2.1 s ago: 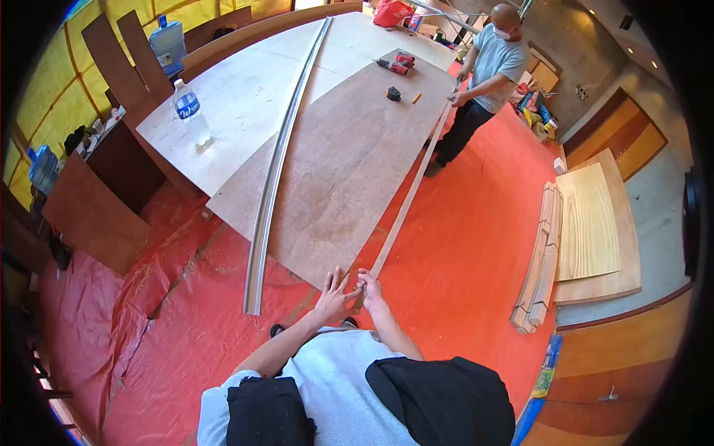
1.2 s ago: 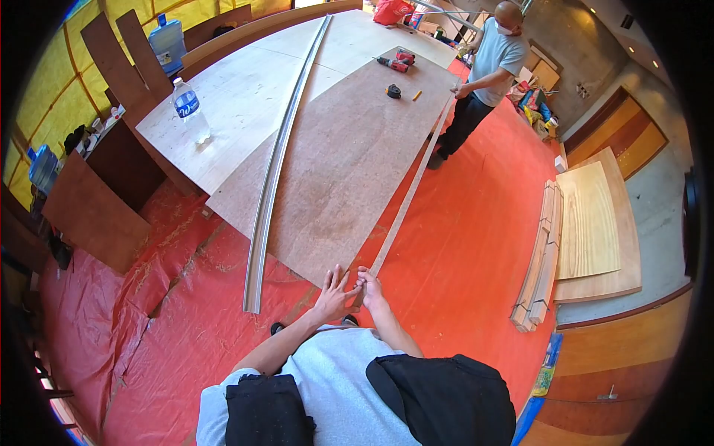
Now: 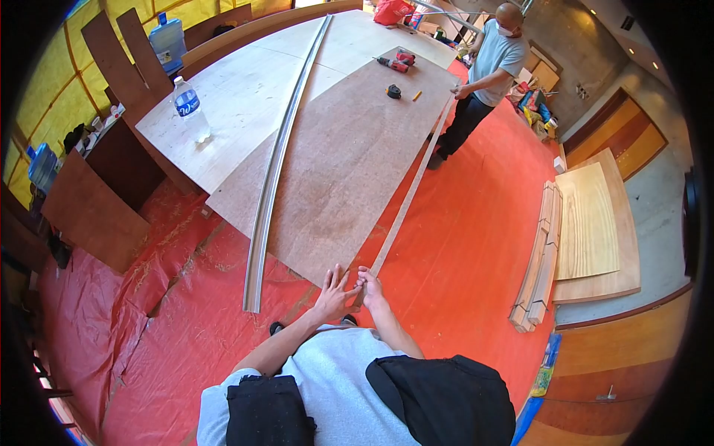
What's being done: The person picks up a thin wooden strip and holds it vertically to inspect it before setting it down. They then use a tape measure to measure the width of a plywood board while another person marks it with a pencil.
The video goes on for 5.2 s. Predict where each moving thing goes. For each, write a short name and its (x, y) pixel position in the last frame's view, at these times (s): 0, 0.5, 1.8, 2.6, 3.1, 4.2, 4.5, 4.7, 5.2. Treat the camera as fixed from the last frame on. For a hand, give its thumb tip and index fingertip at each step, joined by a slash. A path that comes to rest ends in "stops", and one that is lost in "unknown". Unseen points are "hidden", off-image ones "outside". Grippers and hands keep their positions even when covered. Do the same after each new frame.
long thin wooden strip: (416, 183) (416, 183) (416, 188) (408, 195) (409, 194) (408, 200) (414, 189) stops
long silver metal rail: (281, 140) (281, 140) (281, 140) (281, 140) (281, 140) (279, 147) (287, 130) stops

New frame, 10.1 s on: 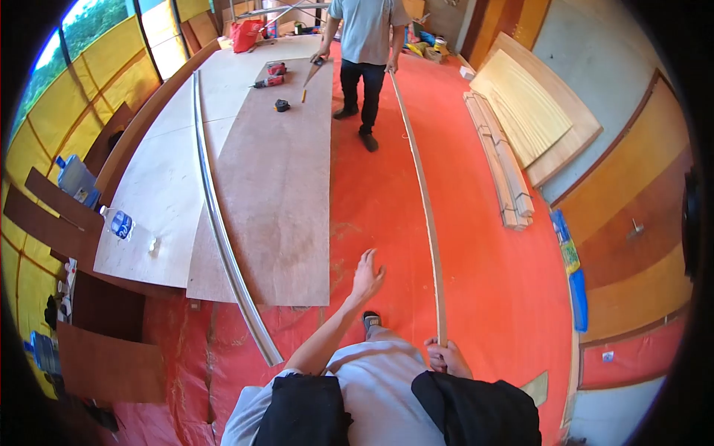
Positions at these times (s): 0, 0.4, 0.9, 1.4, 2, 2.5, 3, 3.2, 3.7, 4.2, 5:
long thin wooden strip: (424, 190) (431, 227) (387, 220) (308, 271) (302, 443) (250, 421) (207, 439) (210, 441) outside outside outside
left hand: (385, 266)/(375, 248) (438, 266)/(429, 265) (447, 308)/(447, 307) (416, 334)/(414, 325) outside/(357, 439) outside outside outside outside outside outside
right hand: (431, 348)/(429, 345) (416, 400)/(418, 394) (442, 384)/(441, 380) (429, 321)/(425, 308) (346, 427)/(343, 419) outside outside outside outside outside outside

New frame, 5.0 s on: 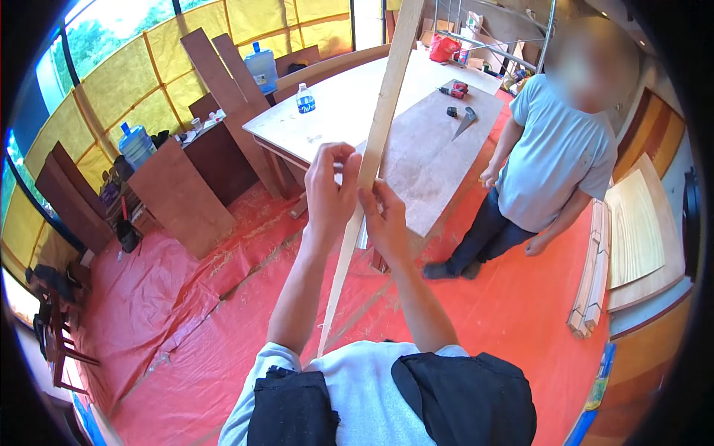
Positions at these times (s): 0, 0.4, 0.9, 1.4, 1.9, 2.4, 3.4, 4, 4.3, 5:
long thin wooden strip: (373, 156) (377, 136) (376, 144) (367, 130) (345, 126) (285, 238) (230, 244) (224, 225) (192, 220) (170, 234)
left hand: (355, 156)/(350, 156) (375, 112)/(365, 112) (361, 97)/(356, 102) (361, 80)/(356, 82) (279, 69)/(280, 82) (277, 277)/(281, 272) (229, 237)/(228, 234) (198, 190)/(199, 186) (168, 180)/(172, 177) (138, 183)/(143, 179)
right hand: (363, 188)/(362, 185) (359, 194)/(357, 189) (360, 196)/(358, 190) (352, 185)/(351, 181) (337, 162)/(331, 160) (285, 183)/(278, 181) (282, 305)/(286, 297) (266, 281)/(274, 283) (265, 285)/(272, 284) (246, 300)/(254, 297)

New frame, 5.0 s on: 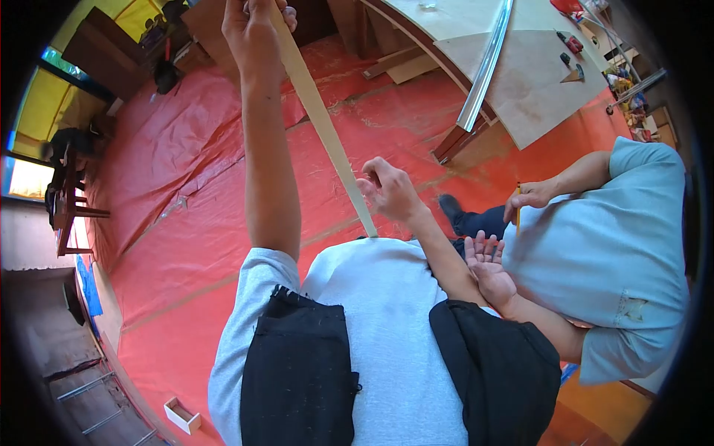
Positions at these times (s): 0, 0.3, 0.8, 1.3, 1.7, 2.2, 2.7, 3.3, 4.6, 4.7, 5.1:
long thin wooden strip: (297, 69) (310, 67) (301, 65) (352, 76) (349, 80) (359, 85) (381, 58) outside (455, 1) (470, 2) (467, 1)
left hand: outside outside outside outside outside outside outside outside outside (474, 7)/(465, 12) (461, 10)/(455, 16)
right hand: (361, 179)/(369, 177) (350, 172)/(361, 172) (353, 176)/(364, 172) (379, 189)/(391, 189) (399, 206)/(409, 205) (405, 215)/(413, 215) (410, 199)/(409, 191) (428, 158)/(413, 167) (449, 156)/(433, 162) stops

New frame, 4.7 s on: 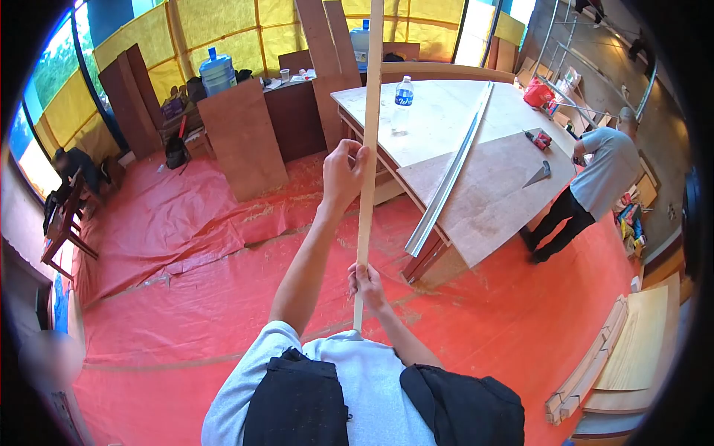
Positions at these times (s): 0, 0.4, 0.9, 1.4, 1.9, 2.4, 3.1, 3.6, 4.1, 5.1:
long thin wooden strip: (370, 139) (370, 139) (372, 143) (372, 146) (380, 142) (380, 140) (378, 145) (382, 157) stops
left hand: (363, 147)/(360, 151) (357, 150)/(356, 155) (359, 164)/(359, 169) (360, 165)/(359, 169) (369, 163)/(367, 163) (364, 172)/(368, 173) (365, 170)/(370, 174) (358, 200)/(363, 206) (360, 238)/(360, 240) (365, 241)/(363, 241)
right hand: (361, 265)/(350, 271) (361, 265)/(351, 271) (361, 265)/(351, 271) (362, 264)/(352, 271) (366, 264)/(356, 269) (367, 265)/(356, 272) (366, 264)/(355, 271) (375, 259)/(364, 265) (380, 252)/(367, 260) (382, 250)/(371, 256)

